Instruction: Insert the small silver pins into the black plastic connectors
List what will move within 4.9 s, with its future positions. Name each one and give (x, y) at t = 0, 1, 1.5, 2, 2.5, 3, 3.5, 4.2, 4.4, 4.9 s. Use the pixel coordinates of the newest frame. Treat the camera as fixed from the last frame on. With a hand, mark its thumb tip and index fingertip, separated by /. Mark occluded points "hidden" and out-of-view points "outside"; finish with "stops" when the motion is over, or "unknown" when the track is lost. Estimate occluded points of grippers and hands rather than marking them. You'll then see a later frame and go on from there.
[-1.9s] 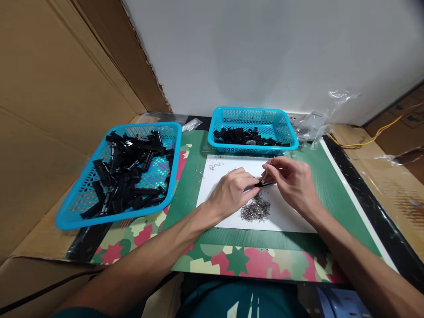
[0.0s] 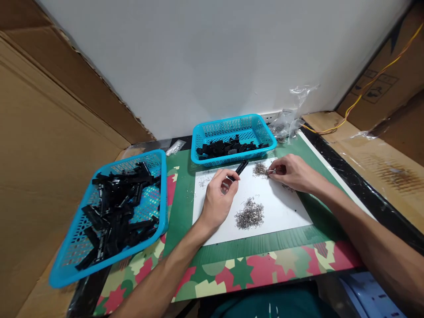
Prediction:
black plastic connector: (238, 170) (242, 171) (242, 170) (242, 172) (242, 170) (247, 173) (248, 176) (248, 174) (248, 174) (252, 185)
small silver pin: hidden hidden hidden hidden (268, 165) (248, 187) (247, 188) (247, 183) (249, 183) (261, 177)
left hand: (238, 181)/(239, 182) (240, 182)/(242, 184) (240, 181)/(243, 183) (241, 182)/(243, 184) (241, 181)/(245, 183) (253, 188)/(247, 191) (251, 188)/(243, 193) (249, 185)/(246, 192) (248, 185)/(247, 192) (254, 193)/(254, 184)
right hand: (273, 175)/(270, 178) (270, 164)/(271, 168) (273, 160)/(273, 162) (270, 165)/(270, 166) (267, 166)/(270, 166) (248, 189)/(249, 187) (247, 191)/(246, 193) (249, 185)/(248, 188) (251, 184)/(250, 187) (263, 178)/(267, 184)

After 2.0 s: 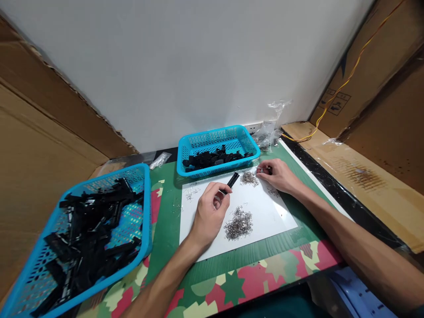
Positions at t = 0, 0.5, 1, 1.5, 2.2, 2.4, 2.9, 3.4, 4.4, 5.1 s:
black plastic connector: (231, 183) (230, 181) (235, 184) (236, 187) (236, 185) (236, 185) (241, 196) stops
small silver pin: hidden (255, 175) (236, 198) (235, 199) (236, 194) (238, 194) (249, 187) (249, 190) stops
left hand: (230, 193)/(232, 195) (229, 193)/(234, 194) (241, 198)/(236, 202) (239, 199)/(232, 204) (237, 196)/(235, 203) (236, 196)/(236, 203) (243, 203)/(243, 194) (246, 205)/(245, 199) (246, 208)/(246, 200) (244, 204)/(244, 198)
right hand: (257, 174)/(258, 176) (253, 176)/(257, 175) (237, 200)/(237, 198) (235, 202)/(234, 204) (237, 195)/(237, 199) (239, 194)/(239, 197) (251, 187)/(256, 194) (254, 191)/(253, 195) (250, 191)/(258, 197) (249, 191)/(251, 198)

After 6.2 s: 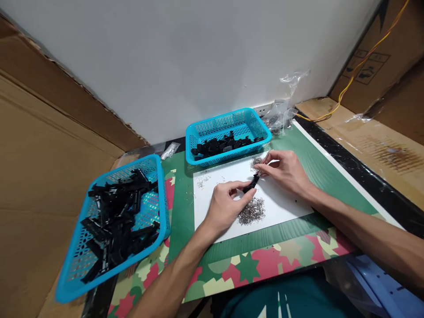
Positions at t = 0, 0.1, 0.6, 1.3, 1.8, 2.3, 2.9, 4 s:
black plastic connector: (252, 184) (252, 184) (252, 183) (253, 179) (251, 173) (233, 126) hidden hidden
left hand: (256, 190)/(255, 184) (257, 191)/(254, 184) (255, 190)/(254, 183) (255, 188)/(255, 189) (246, 179)/(246, 176) (241, 124)/(239, 128) (237, 131)/(236, 142) (145, 197)/(145, 193)
right hand: (254, 166)/(263, 170) (254, 166)/(263, 172) (254, 165)/(262, 171) (253, 166)/(260, 173) (259, 151)/(266, 161) (264, 153)/(266, 163) (260, 161)/(262, 169) (252, 178)/(251, 184)

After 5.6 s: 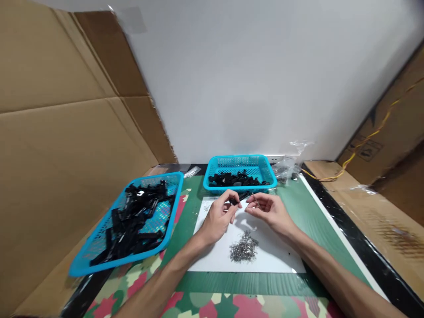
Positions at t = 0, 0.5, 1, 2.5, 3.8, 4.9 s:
black plastic connector: (240, 197) (244, 204) (244, 203) (249, 202) (251, 204) (252, 207)
thin silver pin: (247, 208) (248, 208) (248, 208) (255, 221) (255, 223) (248, 214)
left hand: (241, 202)/(239, 202) (251, 212)/(250, 209) (247, 208)/(247, 214) (250, 215)/(250, 196) (251, 217)/(251, 198) (246, 212)/(254, 205)
right hand: (246, 208)/(248, 202) (248, 206)/(250, 208) (248, 206)/(249, 212) (255, 215)/(250, 217) (255, 216)/(252, 220) (252, 214)/(246, 215)

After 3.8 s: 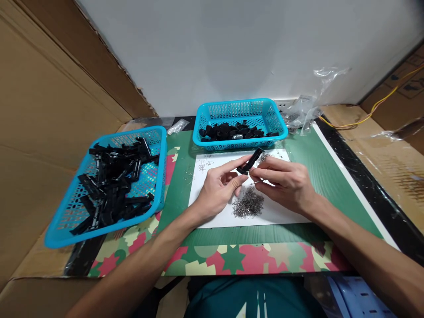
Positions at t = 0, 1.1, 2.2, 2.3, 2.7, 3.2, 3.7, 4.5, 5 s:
black plastic connector: (250, 162) (253, 165) (250, 161) (250, 161) (251, 162) (252, 163) (246, 173) (252, 176) (248, 180)
thin silver pin: (256, 183) (248, 175) (254, 183) (255, 183) (251, 178) hidden hidden hidden hidden
left hand: (251, 178)/(250, 154) (246, 172)/(254, 163) (249, 178)/(245, 149) (250, 179)/(246, 148) (250, 178)/(253, 157) (245, 171)/(255, 161) (245, 178)/(245, 170) (246, 181)/(248, 173) (249, 184)/(250, 177)
right hand: (256, 175)/(252, 180) (254, 174)/(245, 175) (256, 180)/(249, 182) (256, 179)/(248, 182) (252, 177)/(248, 179) (258, 169)/(251, 174) (256, 172)/(249, 178) (256, 163)/(255, 166) (243, 168)/(251, 172)

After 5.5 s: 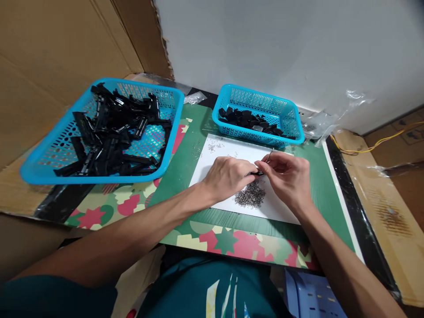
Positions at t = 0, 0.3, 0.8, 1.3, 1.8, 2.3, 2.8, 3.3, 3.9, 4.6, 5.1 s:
black plastic connector: (257, 172) (255, 170) (261, 152) (262, 146) (261, 148) (258, 146) (259, 147) (260, 148) (260, 151) (260, 157) (257, 153)
small silver pin: hidden hidden hidden hidden hidden hidden hidden hidden (281, 155) (264, 170) (261, 165)
left hand: (254, 175)/(255, 173) (252, 174)/(255, 173) (258, 152)/(248, 152) (259, 159)/(256, 159) (259, 160)/(256, 162) (256, 160)/(257, 163) (258, 159)/(257, 162) (258, 161)/(258, 166) (260, 162)/(261, 165) (260, 170)/(258, 173) (258, 166)/(256, 169)
right hand: (256, 161)/(262, 167) (257, 165)/(260, 170) (292, 154)/(289, 162) (286, 156)/(282, 159) (285, 157)/(284, 163) (282, 158)/(280, 160) (283, 156)/(282, 159) (286, 155)/(283, 159) (282, 155)/(282, 160) (262, 172)/(269, 172) (262, 165)/(260, 171)

